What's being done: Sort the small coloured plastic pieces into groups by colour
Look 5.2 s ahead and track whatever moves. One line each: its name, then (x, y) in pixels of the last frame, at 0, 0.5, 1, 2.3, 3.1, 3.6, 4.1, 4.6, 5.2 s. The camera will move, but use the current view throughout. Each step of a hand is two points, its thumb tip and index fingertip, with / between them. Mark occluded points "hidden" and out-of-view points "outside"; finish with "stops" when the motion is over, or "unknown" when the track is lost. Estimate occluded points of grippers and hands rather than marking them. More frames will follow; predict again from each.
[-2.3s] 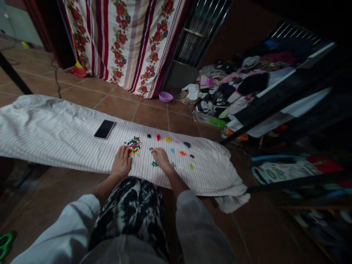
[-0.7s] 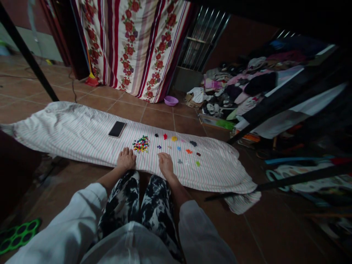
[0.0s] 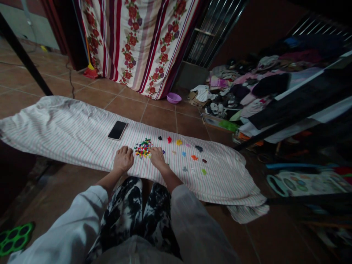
small red plastic piece: hidden hidden hidden (145, 145) (164, 139) (163, 138) (163, 138) hidden hidden
right hand: (153, 154)/(147, 150) (147, 151)/(143, 146) (148, 157)/(143, 150) (148, 146)/(146, 145) (163, 140)/(161, 138) (164, 139)/(160, 137) (164, 140)/(161, 136) (165, 140)/(162, 136) (163, 141)/(159, 137)

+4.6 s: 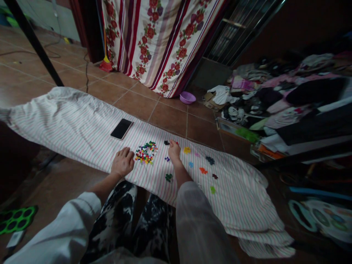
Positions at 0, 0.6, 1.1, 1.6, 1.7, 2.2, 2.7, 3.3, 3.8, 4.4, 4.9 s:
small red plastic piece: hidden hidden hidden hidden hidden (145, 145) (165, 143) (170, 144) hidden hidden hidden
right hand: (171, 145)/(168, 140) (169, 146)/(165, 141) (144, 149)/(140, 148) (140, 149)/(138, 150) (140, 149)/(138, 149) (146, 146)/(144, 145) (167, 145)/(163, 141) (170, 145)/(167, 141) (168, 146)/(165, 142) (146, 151)/(143, 151) (143, 148)/(140, 149)

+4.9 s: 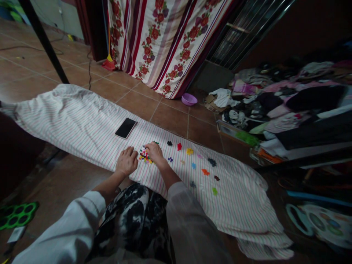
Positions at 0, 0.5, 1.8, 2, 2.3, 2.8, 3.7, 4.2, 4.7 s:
small red plastic piece: hidden (145, 147) (175, 144) (175, 144) (173, 144) hidden hidden hidden hidden
right hand: (147, 148)/(144, 148) (147, 148)/(145, 148) (175, 146)/(172, 141) (176, 146)/(173, 141) (174, 146)/(170, 141) (174, 146)/(170, 141) (150, 146)/(145, 145) stops

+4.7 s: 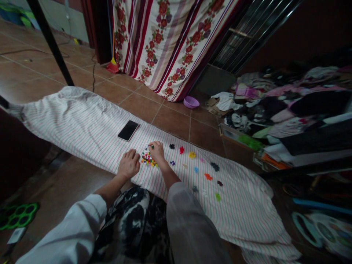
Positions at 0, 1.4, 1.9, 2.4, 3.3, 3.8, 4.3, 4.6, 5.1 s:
small dark blue plastic piece: (149, 146) (183, 175) (187, 182) (182, 176) (175, 158) (172, 160) (171, 161) (171, 160) hidden
left hand: (138, 161)/(139, 157) (138, 166)/(136, 156) (144, 171)/(135, 159) (143, 178)/(138, 170) (143, 181)/(139, 171) (143, 181)/(140, 170) (145, 181)/(140, 168) (145, 181)/(139, 167) (145, 180)/(141, 163)
right hand: (151, 146)/(148, 146) (183, 176)/(181, 174) (188, 184)/(185, 180) (183, 177)/(180, 174) (176, 160)/(173, 158) (174, 162)/(170, 159) (171, 163)/(169, 160) (172, 163)/(170, 159) (171, 157)/(168, 154)

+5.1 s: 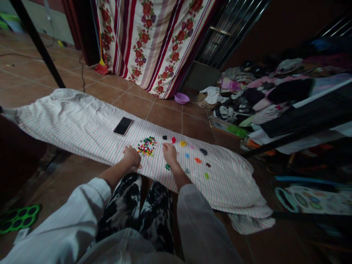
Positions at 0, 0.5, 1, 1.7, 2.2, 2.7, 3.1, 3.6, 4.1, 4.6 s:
small dark blue plastic piece: hidden hidden hidden (147, 139) (153, 141) (167, 144) (168, 149) (167, 150) hidden hidden
right hand: (164, 147)/(162, 145) (150, 143)/(148, 142) (149, 142)/(147, 141) (148, 140)/(146, 140) (152, 139)/(152, 140) (166, 144)/(165, 143) (170, 150)/(166, 148) (170, 151)/(165, 148) (170, 150)/(165, 148) (147, 142)/(144, 142)

